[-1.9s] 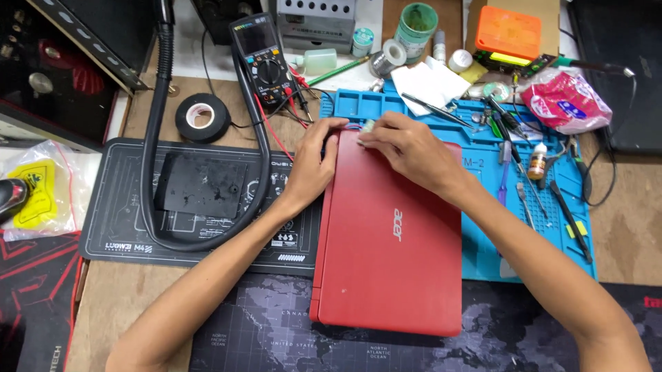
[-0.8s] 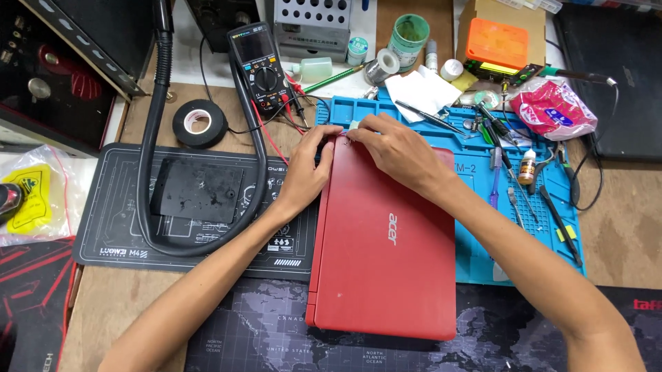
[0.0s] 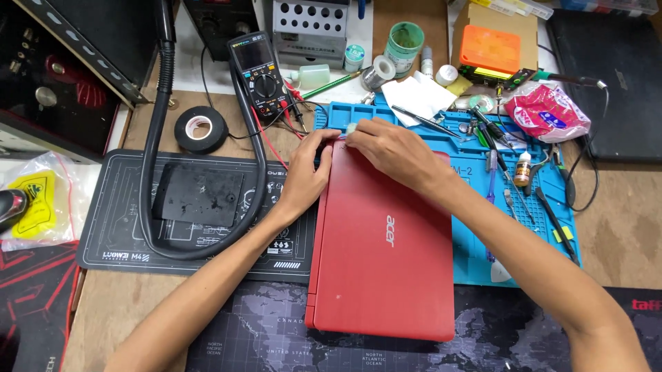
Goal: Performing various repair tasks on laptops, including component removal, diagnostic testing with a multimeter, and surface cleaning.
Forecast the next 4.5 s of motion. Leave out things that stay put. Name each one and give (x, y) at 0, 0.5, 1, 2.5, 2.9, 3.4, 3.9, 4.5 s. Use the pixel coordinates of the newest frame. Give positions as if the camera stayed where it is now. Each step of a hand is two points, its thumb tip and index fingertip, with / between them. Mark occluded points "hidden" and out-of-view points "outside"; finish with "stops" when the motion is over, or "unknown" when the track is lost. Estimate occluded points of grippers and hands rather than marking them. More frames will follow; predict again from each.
small crumpled tissue wad: (351, 131) (354, 133) (358, 140) (382, 142) (339, 209) (333, 285) (381, 160) (387, 175)
left hand: (327, 148)/(342, 132) (328, 148)/(342, 132) (328, 148)/(341, 130) (328, 148)/(341, 130) (328, 148)/(341, 131) (328, 147)/(343, 133) (326, 170)/(333, 148) (336, 198)/(319, 171)
right hand: (353, 140)/(356, 145) (356, 143)/(360, 146) (361, 146)/(368, 153) (381, 148)/(381, 153) (341, 224)/(338, 227) (349, 298)/(338, 292) (379, 173)/(376, 173) (411, 143)/(404, 139)

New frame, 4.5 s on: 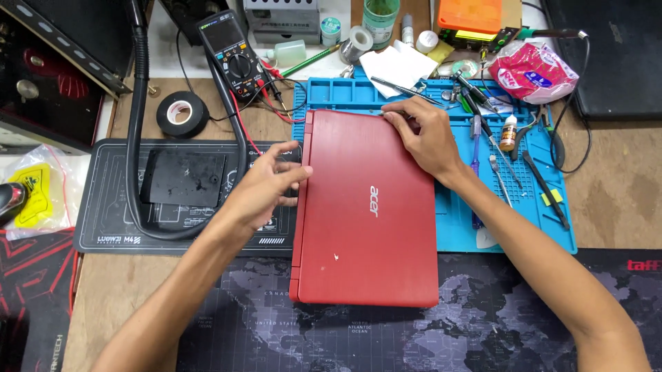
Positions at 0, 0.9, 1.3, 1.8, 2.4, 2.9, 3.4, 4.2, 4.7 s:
red Acer laptop with black underside: (366, 207) (383, 168) stops
small crumpled tissue wad: (363, 143) (374, 166) (334, 181) (331, 183) (326, 185) (315, 183) (327, 192) (326, 192) (320, 190)
left hand: (312, 169)/(299, 146) (349, 128)/(354, 117) (341, 133)/(350, 115) stops
right hand: (387, 110)/(381, 107) (375, 181)/(368, 179) (344, 190)/(328, 192) (340, 195)/(323, 197) (337, 197)/(321, 202) (327, 197)/(313, 201) (335, 205)/(322, 207) (336, 205)/(323, 206) (328, 205)/(320, 207)

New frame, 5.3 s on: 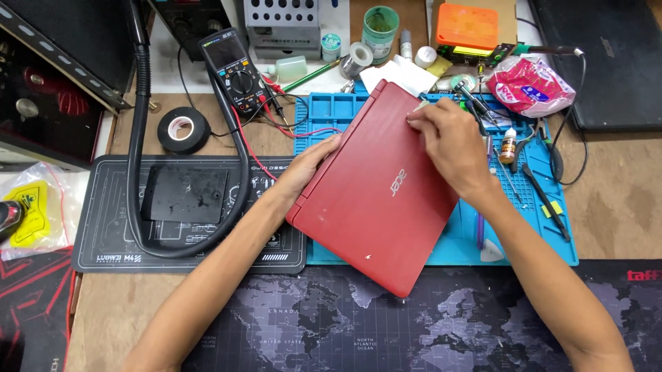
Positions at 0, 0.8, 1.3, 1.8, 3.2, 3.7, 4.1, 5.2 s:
red Acer laptop with black underside: (385, 186) (385, 186) (384, 185) (387, 188) (384, 189) (384, 188) (383, 188) (386, 108)
small crumpled tissue wad: (420, 109) (431, 103) (445, 102) stops
translucent squeeze bottle with needle tip: (291, 69) (291, 69) (291, 69) (291, 69) (300, 50) (298, 58) stops
left hand: (346, 142)/(349, 134) (347, 140)/(351, 131) (344, 142)/(354, 136) (345, 144)/(345, 144) (317, 118)/(339, 146) (331, 127)/(339, 143) (354, 145)/(362, 143) (322, 121)/(318, 103)
right hand: (408, 123)/(405, 125) (429, 109)/(435, 106) (441, 99)/(435, 86) (315, 69)/(304, 56) (302, 61)/(303, 43) (319, 56)/(321, 49) (413, 106)/(415, 109) (447, 102)/(432, 81)

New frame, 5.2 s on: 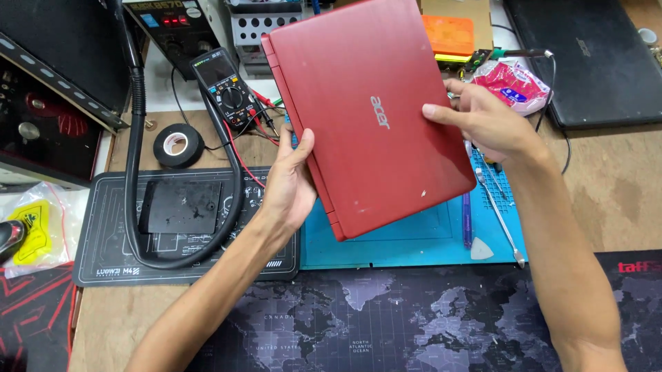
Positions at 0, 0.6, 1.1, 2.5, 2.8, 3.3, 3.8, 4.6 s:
red Acer laptop with black underside: (369, 116) (336, 99) (338, 97) (350, 168) (346, 169) (312, 117) (278, 184) (174, 213)
left hand: (309, 131)/(305, 114) (268, 104)/(269, 92) (267, 103)/(266, 93) (256, 100)/(290, 71) (262, 97)/(291, 81) (191, 80)/(218, 69) (174, 112)/(184, 131) (106, 137)/(106, 156)
right hand: (426, 107)/(412, 88) (399, 204)/(420, 67) (407, 107)/(399, 77) (380, 229)/(364, 218) (377, 231)/(374, 202) (449, 151)/(445, 117) (381, 181)/(378, 177) (257, 218)/(276, 229)

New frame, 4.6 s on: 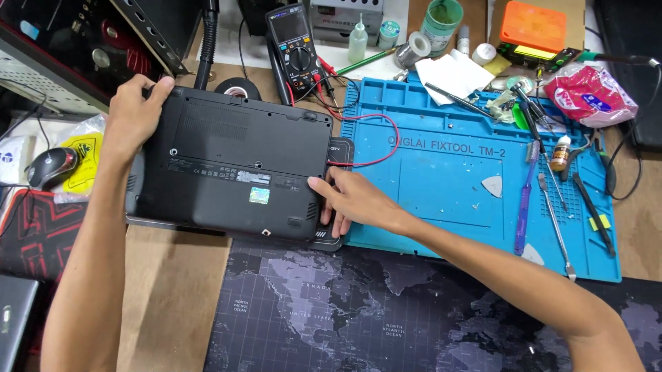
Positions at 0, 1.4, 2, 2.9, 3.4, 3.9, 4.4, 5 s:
purple toothbrush: (525, 196) (540, 202) (567, 157) (565, 167) (553, 141) (551, 141) (561, 144) (554, 128)
triangular metal opening pick: (492, 186) (492, 186) (499, 184) (430, 118) (427, 107) (425, 101) (430, 117) (419, 114)
left hand: (169, 78)/(164, 98) (415, 121)/(417, 112) (489, 193)/(487, 175) (424, 130)/(428, 129) (423, 119)/(428, 118) (421, 112)/(429, 116) (428, 131)/(435, 133) (426, 130)/(430, 133)
right hand: (311, 183)/(325, 198) (521, 191)/(535, 170) (548, 161)/(536, 144) (541, 180)/(531, 167) (538, 155)/(531, 143) (539, 155)/(528, 148) (558, 161)/(549, 149) (535, 149)/(530, 142)

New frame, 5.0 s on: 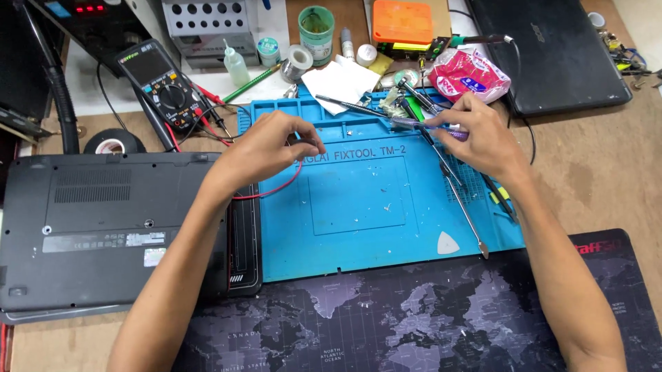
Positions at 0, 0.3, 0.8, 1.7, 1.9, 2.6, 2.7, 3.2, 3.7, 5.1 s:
purple toothbrush: (432, 126) (430, 137) (435, 135) (415, 156) (413, 148) (385, 122) (381, 120) (371, 143) (351, 115) (356, 118)
triangular metal opening pick: (298, 141) (293, 136) (290, 134) (295, 135) (288, 124) hidden hidden hidden hidden hidden
left hand: (316, 150)/(322, 152) (315, 148)/(319, 150) (316, 147)/(319, 149) (318, 150)/(321, 150) (312, 139)/(315, 138) (279, 121)/(285, 121) (271, 114)/(273, 117) (266, 113)/(270, 114) (284, 123)/(289, 117) (312, 153)/(318, 155)
right hand: (431, 142)/(426, 135) (433, 147)/(430, 140) (435, 145)/(433, 138) (416, 154)/(410, 148) (416, 156)/(412, 151) (372, 143)/(375, 137) (370, 142)/(373, 135) (372, 146)/(374, 133) (348, 123)/(355, 124) (355, 133)/(354, 129)

